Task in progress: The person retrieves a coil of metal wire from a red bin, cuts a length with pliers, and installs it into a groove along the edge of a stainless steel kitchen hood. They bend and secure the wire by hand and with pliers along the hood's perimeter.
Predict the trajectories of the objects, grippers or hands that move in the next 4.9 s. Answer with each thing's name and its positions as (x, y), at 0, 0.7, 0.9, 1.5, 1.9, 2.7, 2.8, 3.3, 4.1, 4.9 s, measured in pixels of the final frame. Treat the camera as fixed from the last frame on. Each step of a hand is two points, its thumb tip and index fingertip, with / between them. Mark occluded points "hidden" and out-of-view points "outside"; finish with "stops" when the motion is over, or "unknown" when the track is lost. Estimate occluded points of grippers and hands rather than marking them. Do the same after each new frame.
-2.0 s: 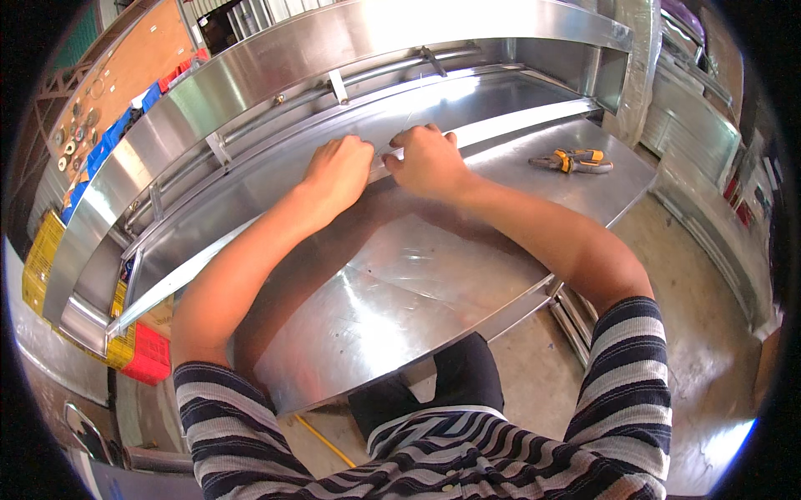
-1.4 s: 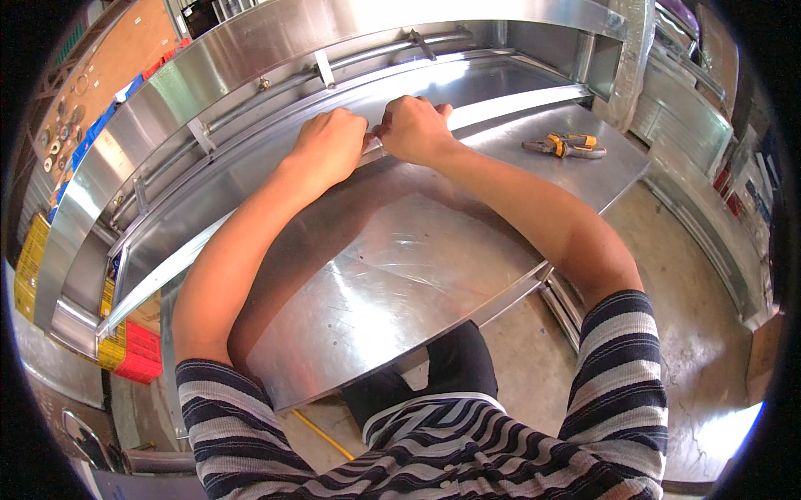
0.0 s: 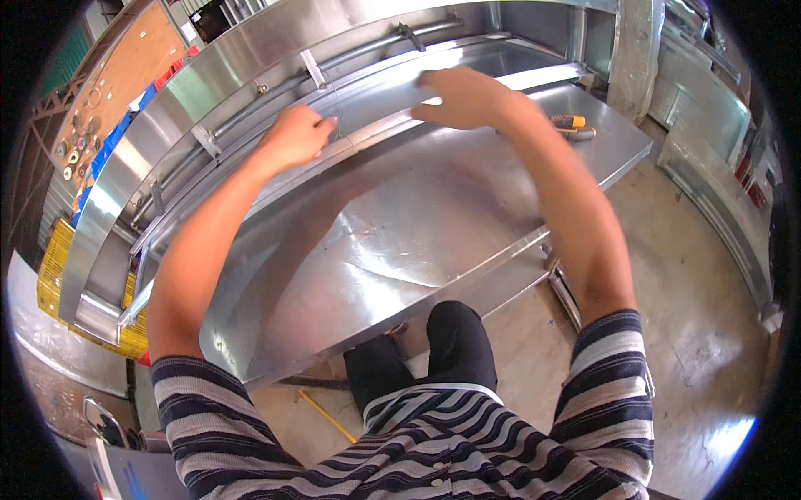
yellow and black pliers: (566, 126) (472, 109) (408, 131) (354, 106) (336, 103) (331, 100) (332, 100) (335, 98) (332, 92) (327, 95)
thin metal wire piece: (343, 127) (315, 124) (315, 124) (311, 136) (308, 145) (302, 145) (303, 144) (306, 143) (314, 137) (312, 149)
left hand: (335, 123)/(319, 142) (321, 164)/(317, 141) (369, 135)/(363, 121) (339, 122)/(332, 120) (326, 115)/(319, 100) (325, 117)/(319, 100) (326, 118)/(320, 101) (333, 123)/(323, 112) (352, 114)/(356, 67) (350, 103)/(366, 68)
right hand: (412, 115)/(414, 82) (458, 97)/(497, 110) (360, 108)/(423, 109) (327, 92)/(317, 81) (318, 94)/(286, 79) (285, 102)/(271, 81) (288, 103)/(271, 83) (281, 108)/(282, 105) (268, 95)/(290, 109) (298, 107)/(350, 99)

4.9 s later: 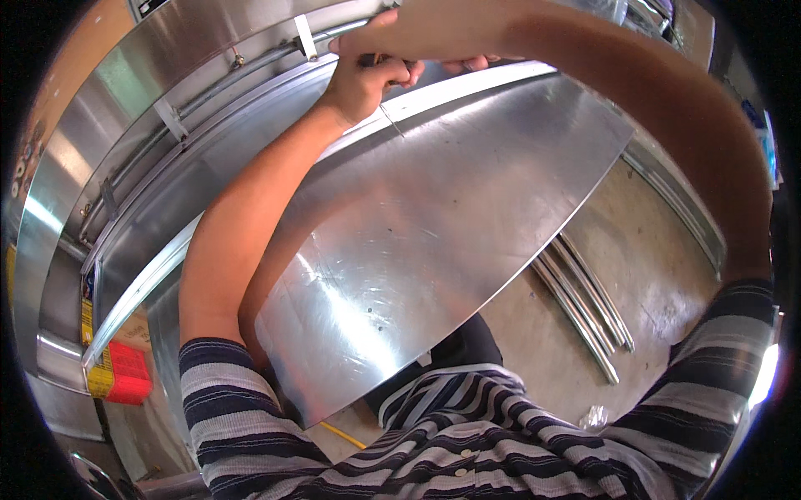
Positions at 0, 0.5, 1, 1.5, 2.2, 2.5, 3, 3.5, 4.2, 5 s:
yellow and black pliers: (379, 59) (391, 56) (404, 52) (430, 71) (449, 60) (436, 56) (441, 64) (426, 63) (441, 102) (445, 105)
thin metal wire piece: (386, 112) (401, 103) (372, 111) (341, 120) (386, 145) (403, 156) (399, 151) (415, 139) (396, 102) (425, 79)
left hand: (419, 70)/(438, 38) (420, 83)/(421, 67) (442, 114)/(438, 61) (446, 128)/(449, 74) (464, 93)/(458, 76) (467, 76)/(461, 59) (470, 85)/(457, 58) (433, 109)/(434, 22) (388, 142)/(393, 19) (377, 139)/(422, 53)
right hand: (369, 61)/(417, 66) (411, 84)/(423, 72) (432, 92)/(423, 77) (463, 98)/(421, 65) (450, 50)/(436, 32) (410, 44)/(419, 28) (390, 53)/(449, 90) (404, 59)/(453, 74) (474, 128)/(472, 70) (503, 129)/(452, 76)

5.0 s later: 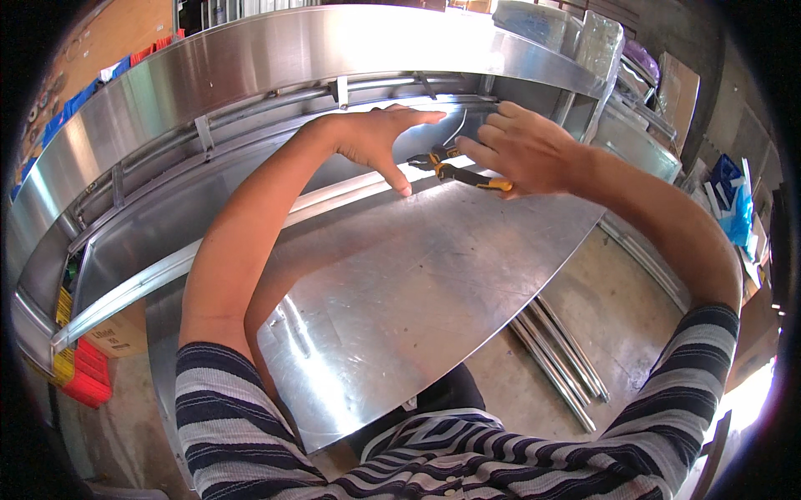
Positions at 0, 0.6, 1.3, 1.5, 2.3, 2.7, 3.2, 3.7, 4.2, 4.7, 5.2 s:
yellow and black pliers: (458, 169) (445, 157) (464, 166) (472, 166) (474, 187) (463, 170) (461, 184) (458, 185) (455, 187) (452, 181) (456, 170)
thin metal wire piece: (441, 144) (429, 140) hidden hidden hidden (426, 148) (418, 155) stops
left hand: (395, 192)/(440, 121) (399, 119)/(385, 109) (472, 202)/(463, 172) (470, 200)/(461, 184) (439, 186)/(476, 153) (402, 134)/(412, 125) (399, 173)/(396, 163) stops
right hand: (502, 192)/(468, 145) (477, 153)/(455, 140) (493, 177)/(472, 164) (491, 193)/(470, 172) (460, 176)/(489, 207) (475, 172)/(483, 181) (469, 164)/(468, 185) (471, 164)/(476, 190) (458, 175)/(456, 195) (448, 165)/(455, 187) (450, 163)/(458, 178)

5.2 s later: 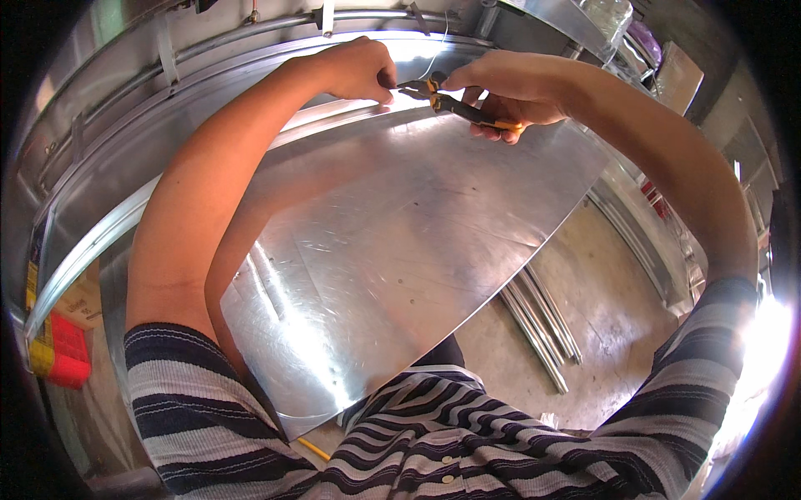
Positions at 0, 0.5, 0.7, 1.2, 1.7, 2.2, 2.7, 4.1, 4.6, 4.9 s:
yellow and black pliers: (456, 100) (448, 92) (453, 91) (458, 87) (462, 102) (463, 101) (465, 102) (474, 90) (482, 107) (471, 118)
left hand: (385, 102)/(382, 93) (379, 106)/(383, 94) (380, 106)/(384, 95) (385, 107)/(389, 95) (386, 107)/(388, 95) (388, 107)/(389, 93) (388, 107)/(391, 93) (359, 94)/(387, 90) stops
right hand: (450, 90)/(456, 109) (459, 97)/(483, 108) (463, 97)/(484, 100) (480, 97)/(489, 81) (472, 112)/(483, 114) (466, 112)/(484, 131) (465, 120)/(486, 122) (510, 100)/(485, 63) (496, 131)/(485, 112) (485, 141)/(480, 133)

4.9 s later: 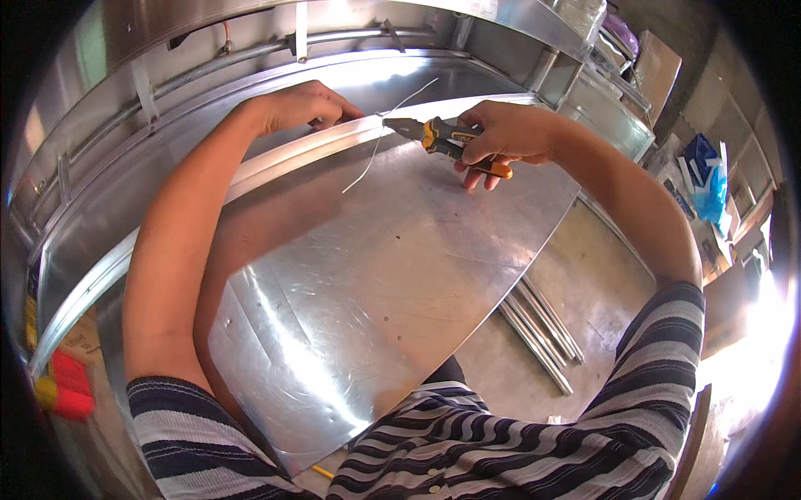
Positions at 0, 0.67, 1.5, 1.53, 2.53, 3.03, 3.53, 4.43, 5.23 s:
yellow and black pliers: (448, 139) (436, 139) (432, 130) (432, 129) (432, 93) (476, 110) (447, 140) (439, 141) (430, 143)
right hand: (464, 161)/(459, 152) (452, 158)/(456, 155) (456, 151)/(469, 156) (460, 151)/(472, 152) (456, 81)/(436, 67) (499, 131)/(497, 124) (454, 152)/(447, 171) (448, 143)/(443, 162) (430, 148)/(424, 162)

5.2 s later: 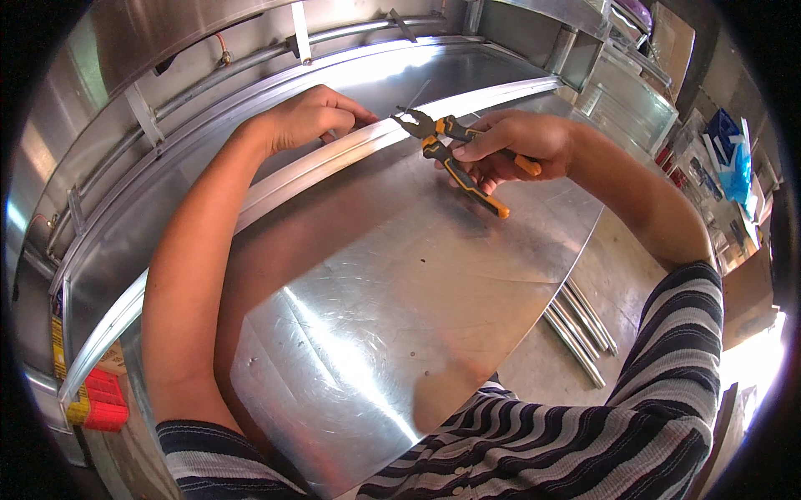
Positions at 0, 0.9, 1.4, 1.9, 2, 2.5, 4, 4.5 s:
yellow and black pliers: (457, 146) (464, 137) (462, 126) (451, 109) (452, 111) (446, 113) (555, 169) (547, 162)
thin metal wire piece: (398, 116) (398, 116) (399, 119) (398, 120) (403, 119) (396, 119) (395, 104) (383, 102)
left hand: (344, 131)/(376, 123) (346, 130)/(378, 120) (347, 134)/(376, 123) (350, 130)/(378, 127) (350, 129)/(377, 126) (359, 129)/(368, 120) (407, 105)/(399, 102) (400, 102)/(398, 106)
right hand: (457, 153)/(451, 167) (462, 133)/(457, 163) (462, 138)/(485, 148) (477, 119)/(480, 104) (483, 114)/(475, 96) (486, 110)/(463, 94) (570, 183)/(565, 144) (563, 177)/(558, 143)

